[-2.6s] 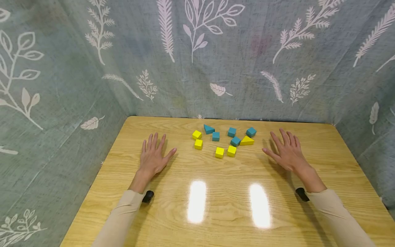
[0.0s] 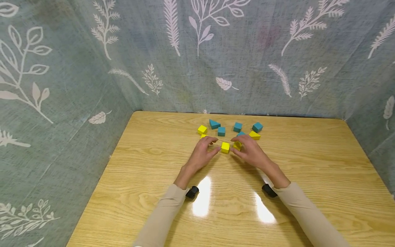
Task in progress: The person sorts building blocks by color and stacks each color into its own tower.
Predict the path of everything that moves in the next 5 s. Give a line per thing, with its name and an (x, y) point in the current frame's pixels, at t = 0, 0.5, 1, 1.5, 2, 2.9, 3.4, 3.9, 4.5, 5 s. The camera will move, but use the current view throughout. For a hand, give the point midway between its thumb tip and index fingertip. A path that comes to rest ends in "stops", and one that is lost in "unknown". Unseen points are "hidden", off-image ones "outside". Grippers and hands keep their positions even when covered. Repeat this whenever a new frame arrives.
yellow cube: (225, 148) (225, 147) (223, 149) (220, 154) (216, 160) (207, 168) stops
left hand: (215, 145) (220, 146) (218, 150) (215, 154) (211, 160) (203, 169) stops
right hand: (227, 147) (223, 149) (220, 151) (216, 156) (213, 162) (204, 171) (202, 171) (216, 155) (232, 146) (234, 147)

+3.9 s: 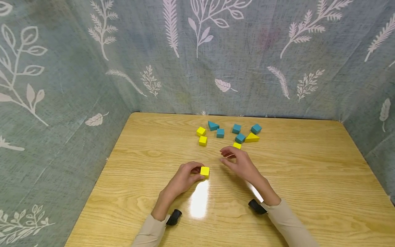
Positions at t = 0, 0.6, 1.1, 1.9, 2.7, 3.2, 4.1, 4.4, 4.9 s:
yellow cube: (237, 146) (236, 147) (236, 148) (230, 155) (217, 170) (213, 173) stops
right hand: (216, 157) (232, 148) (234, 149) (227, 156) (213, 173) (210, 175) (206, 150) (203, 142) (198, 141)

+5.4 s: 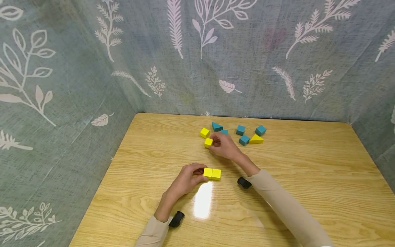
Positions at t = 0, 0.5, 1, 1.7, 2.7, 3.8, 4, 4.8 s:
yellow cube: (209, 143) (211, 148) (213, 158) (209, 170) stops
right hand: (204, 144) (208, 150) (209, 160) (205, 172) (204, 173) (205, 141) (203, 137) (199, 135)

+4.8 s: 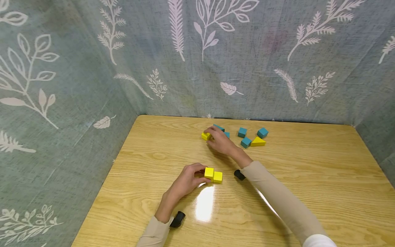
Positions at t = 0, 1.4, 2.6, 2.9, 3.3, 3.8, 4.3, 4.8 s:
yellow cube: (206, 136) (212, 145) (220, 169) (219, 173) stops
right hand: (200, 137) (207, 145) (216, 171) (215, 176) (214, 177) (214, 175) (229, 161) (243, 147)

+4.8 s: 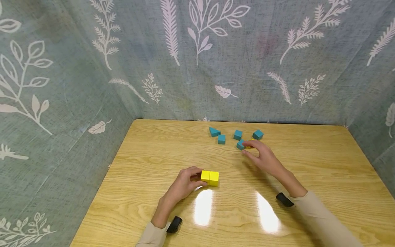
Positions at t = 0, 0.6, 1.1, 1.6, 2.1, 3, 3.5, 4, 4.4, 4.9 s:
yellow triangular block: (253, 144) (253, 144) (251, 144) (250, 149) (248, 155) (233, 162) (220, 169) (211, 173) (210, 174) (214, 174)
right hand: (239, 149) (249, 142) (247, 143) (247, 150) (242, 155) (228, 164) (214, 171) (204, 176) (203, 176) (203, 173)

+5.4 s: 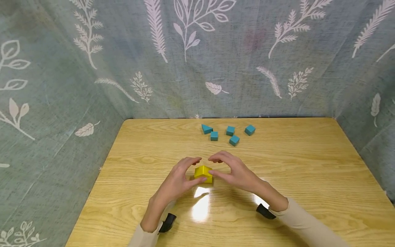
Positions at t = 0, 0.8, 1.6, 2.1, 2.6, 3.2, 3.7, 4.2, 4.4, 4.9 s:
teal cube: (234, 140) (234, 140) (234, 140) (234, 140) (234, 140) (234, 140) (235, 141) (238, 143) (240, 145) (245, 154)
left hand: (200, 170) (221, 165) (238, 160) (234, 151) (231, 146) (230, 142) (230, 143) (233, 146) (235, 146) (240, 154)
right hand: (205, 168) (227, 161) (241, 150) (241, 143) (237, 140) (233, 139) (233, 140) (237, 143) (239, 145) (243, 153)

